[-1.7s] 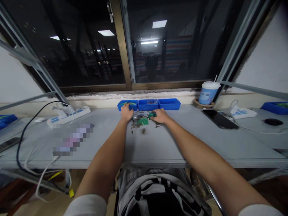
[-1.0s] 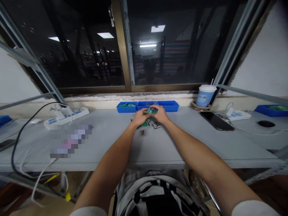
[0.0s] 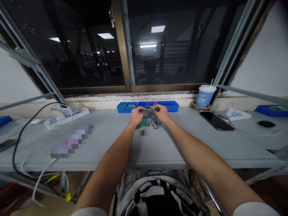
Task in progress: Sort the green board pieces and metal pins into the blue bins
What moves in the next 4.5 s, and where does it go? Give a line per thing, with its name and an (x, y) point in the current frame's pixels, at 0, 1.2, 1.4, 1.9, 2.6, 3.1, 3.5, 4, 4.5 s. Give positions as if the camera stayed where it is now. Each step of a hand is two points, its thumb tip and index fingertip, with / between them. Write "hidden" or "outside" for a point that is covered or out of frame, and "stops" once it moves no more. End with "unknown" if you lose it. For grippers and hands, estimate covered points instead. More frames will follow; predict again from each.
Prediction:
green circuit board piece: (149, 111) (128, 105) (128, 106) hidden hidden hidden hidden hidden hidden
green circuit board piece: (144, 123) (144, 123) (144, 123) (144, 123) (144, 122) (147, 117) (149, 114) (149, 111) (148, 110)
left hand: (146, 112)/(146, 110) (133, 111)/(127, 103) (136, 112)/(131, 105) (136, 112)/(135, 107) (141, 116)/(143, 118) (141, 110)/(143, 115) (147, 112)/(146, 110) stops
right hand: (151, 111)/(152, 110) (150, 115)/(151, 110) (150, 116)/(150, 111) (149, 118)/(148, 116) (144, 126)/(144, 120) (148, 113)/(150, 114) (149, 110)/(153, 110) (151, 112)/(153, 111) (150, 112)/(152, 110)

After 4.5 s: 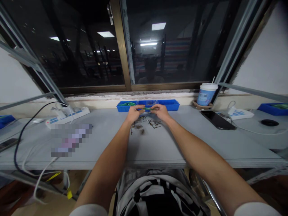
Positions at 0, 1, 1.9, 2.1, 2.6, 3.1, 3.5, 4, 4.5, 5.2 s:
green circuit board piece: (148, 109) (130, 100) (130, 103) (130, 104) hidden hidden hidden hidden hidden hidden
left hand: (145, 110)/(146, 109) (131, 105)/(128, 100) unknown
right hand: (150, 111)/(152, 109) (150, 113)/(150, 109) (151, 115)/(151, 113) (150, 119)/(151, 116) (148, 121)/(149, 121) (147, 114)/(147, 112) (148, 111)/(149, 111) (151, 111)/(149, 110) (153, 113)/(152, 103) (148, 122)/(148, 120)

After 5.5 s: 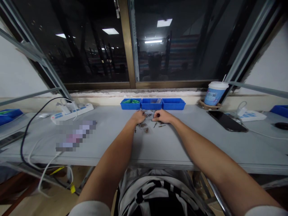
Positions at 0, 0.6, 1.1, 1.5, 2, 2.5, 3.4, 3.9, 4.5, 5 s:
left hand: (146, 114)/(146, 115) (146, 114)/(147, 115) (154, 113)/(156, 109) (152, 109)/(152, 112) (142, 107)/(144, 106) (145, 112)/(147, 111) (153, 112)/(153, 111) (152, 111)/(152, 112) (146, 110)/(147, 108) (146, 112)/(148, 111)
right hand: (152, 121)/(155, 119) (153, 118)/(154, 120) (155, 106)/(156, 112) (153, 107)/(155, 110) (164, 109)/(166, 101) (159, 112)/(159, 111) (154, 109)/(155, 114) (152, 111)/(154, 111) (166, 112)/(168, 102) (156, 120)/(158, 120)

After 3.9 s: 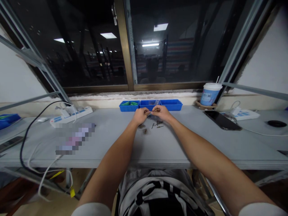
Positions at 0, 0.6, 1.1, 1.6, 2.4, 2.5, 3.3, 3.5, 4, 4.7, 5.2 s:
left hand: (150, 112)/(150, 113) (144, 112)/(145, 110) (145, 114)/(146, 112) (151, 113)/(153, 112) (149, 110)/(149, 116) (148, 108)/(147, 116) (141, 114)/(141, 112) (142, 115)/(142, 114) (147, 117)/(150, 117) (150, 114)/(151, 113) (150, 112)/(150, 115)
right hand: (150, 112)/(152, 112) (164, 113)/(165, 104) (155, 121)/(156, 121) (150, 111)/(152, 112) (152, 111)/(152, 112) (153, 110)/(153, 110) (162, 113)/(163, 104) (161, 113)/(163, 104) (150, 118)/(150, 119) (152, 110)/(153, 115) (152, 110)/(153, 112)

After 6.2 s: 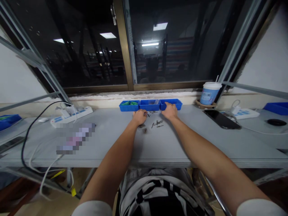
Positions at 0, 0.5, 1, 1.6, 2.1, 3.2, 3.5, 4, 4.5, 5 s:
metal pins: hidden hidden hidden hidden hidden hidden (152, 111) (152, 111) (157, 106) hidden
left hand: (146, 115)/(148, 114) (146, 117)/(147, 118) (147, 114)/(147, 115) (150, 110)/(149, 114) (150, 111)/(151, 112) (149, 117)/(152, 116) (150, 115)/(153, 111) (151, 112)/(152, 111) (150, 112)/(151, 109) (149, 118)/(148, 120)
right hand: (164, 112)/(164, 104) (164, 113)/(164, 105) (160, 111)/(162, 104) (151, 113)/(152, 117) (151, 112)/(152, 112) (161, 112)/(165, 102) (154, 113)/(152, 111) (153, 111)/(153, 113) (158, 108)/(156, 106) (168, 110)/(166, 103)

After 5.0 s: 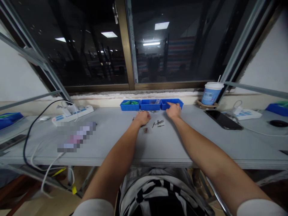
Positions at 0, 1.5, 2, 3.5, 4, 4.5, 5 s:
metal pins: hidden (152, 108) (166, 104) hidden hidden hidden hidden
left hand: (149, 118)/(149, 119) (151, 110)/(152, 110) (147, 112)/(148, 109) (154, 111)/(152, 109) (150, 111)/(152, 112) (147, 114)/(147, 110) (148, 117)/(150, 116)
right hand: (169, 109)/(168, 103) (152, 110)/(152, 109) (166, 104)/(165, 102) (152, 113)/(152, 114) (153, 111)/(154, 110) (164, 111)/(165, 102) (160, 111)/(161, 105)

